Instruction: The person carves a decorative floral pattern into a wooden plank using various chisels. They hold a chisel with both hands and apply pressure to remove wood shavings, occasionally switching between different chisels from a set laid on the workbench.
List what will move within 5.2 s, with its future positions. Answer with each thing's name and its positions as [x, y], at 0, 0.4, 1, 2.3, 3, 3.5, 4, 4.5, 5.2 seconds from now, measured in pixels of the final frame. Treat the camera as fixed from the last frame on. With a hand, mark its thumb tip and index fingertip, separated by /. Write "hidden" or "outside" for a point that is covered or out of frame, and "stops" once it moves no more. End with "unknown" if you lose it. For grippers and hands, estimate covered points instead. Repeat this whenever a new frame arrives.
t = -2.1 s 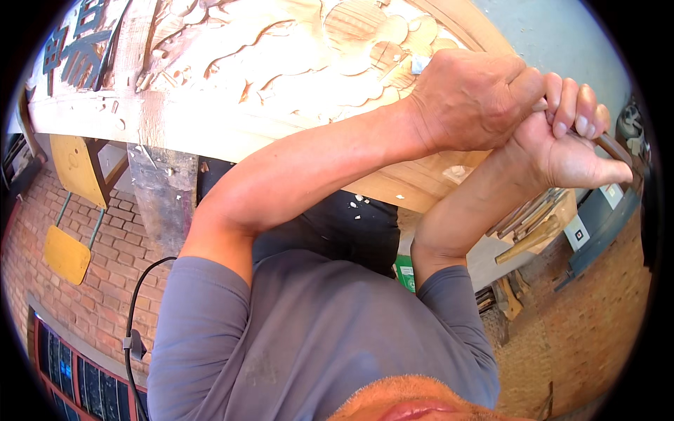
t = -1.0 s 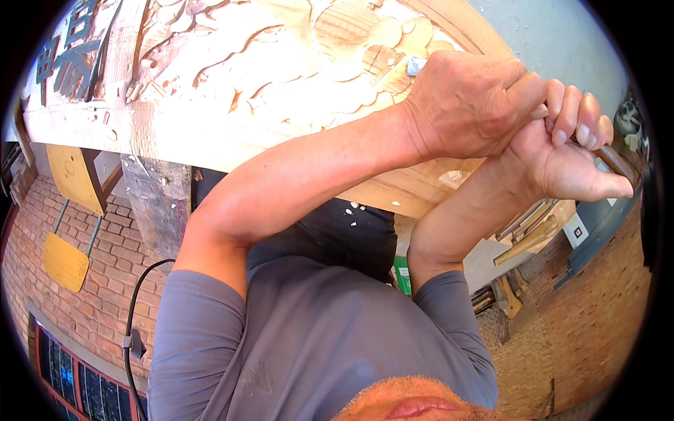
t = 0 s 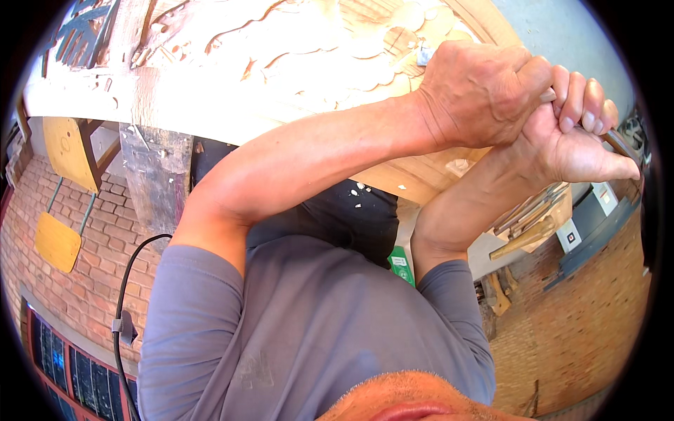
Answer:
flat chisel with dark wooden handle: [546, 98] [542, 92] [533, 96] [531, 99] [516, 82] [525, 89] [537, 107] [495, 179] [491, 164]
left hand: [537, 95]/[520, 87] [532, 93]/[519, 84] [520, 106]/[511, 88] [523, 98]/[511, 89] [501, 98]/[498, 83] [508, 91]/[505, 82] [531, 126]/[524, 101] [500, 216]/[486, 161] [498, 199]/[480, 150]
right hand: [631, 185]/[596, 133] [626, 163]/[594, 119] [617, 169]/[585, 127] [619, 167]/[585, 130] [611, 136]/[572, 109] [611, 144]/[576, 119] [621, 183]/[590, 150] [547, 248]/[511, 200] [537, 204]/[504, 161]

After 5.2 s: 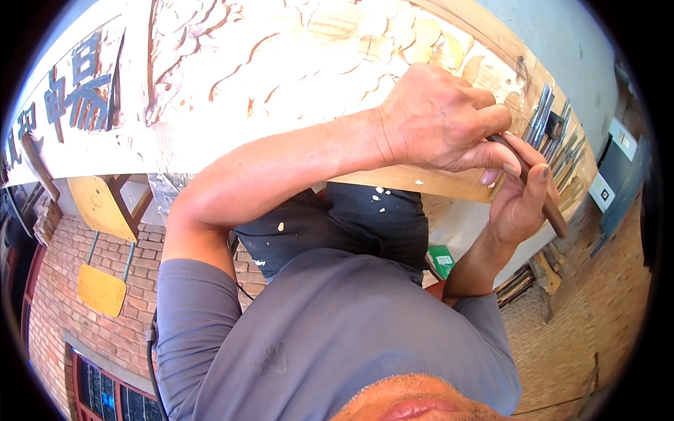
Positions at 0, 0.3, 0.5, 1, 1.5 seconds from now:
flat chisel with dark wooden handle: [493, 138] [492, 135] [501, 122] [492, 159] [492, 127]
left hand: [508, 170]/[479, 127] [512, 150]/[475, 118] [521, 150]/[477, 117] [500, 202]/[482, 149] [512, 164]/[481, 117]
right hand: [547, 164]/[507, 131] [540, 149]/[503, 126] [542, 145]/[512, 121] [532, 196]/[507, 162] [537, 146]/[507, 122]

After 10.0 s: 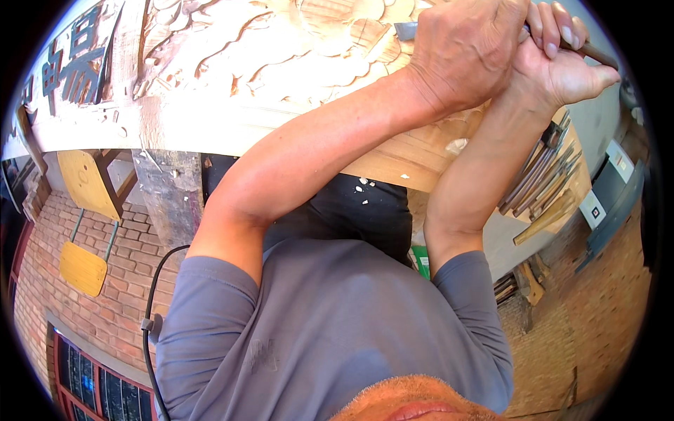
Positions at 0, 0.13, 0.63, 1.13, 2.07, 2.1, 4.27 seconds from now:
flat chisel with dark wooden handle: [516, 29] [515, 31] [508, 27] [495, 25] [486, 27] [486, 26] [479, 34]
left hand: [514, 29]/outside [514, 28]/outside [514, 28]/outside [502, 21]/outside [489, 24]/outside [488, 24]/outside [494, 28]/outside

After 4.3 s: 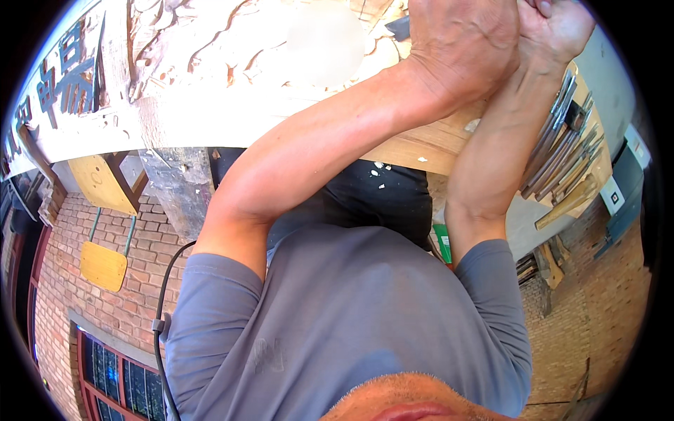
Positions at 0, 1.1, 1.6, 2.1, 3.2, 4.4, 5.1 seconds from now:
flat chisel with dark wooden handle: [493, 5] [504, 4] [511, 11] [495, 2] outside outside outside

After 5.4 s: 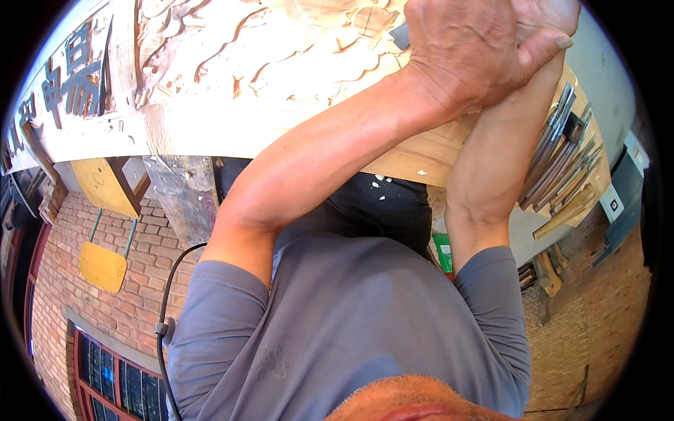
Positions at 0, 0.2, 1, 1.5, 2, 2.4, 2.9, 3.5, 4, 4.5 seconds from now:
flat chisel with dark wooden handle: [476, 5] [469, 6] [464, 170] [456, 168] [456, 167] [456, 164] [458, 163] [459, 159] [461, 152] [461, 160]

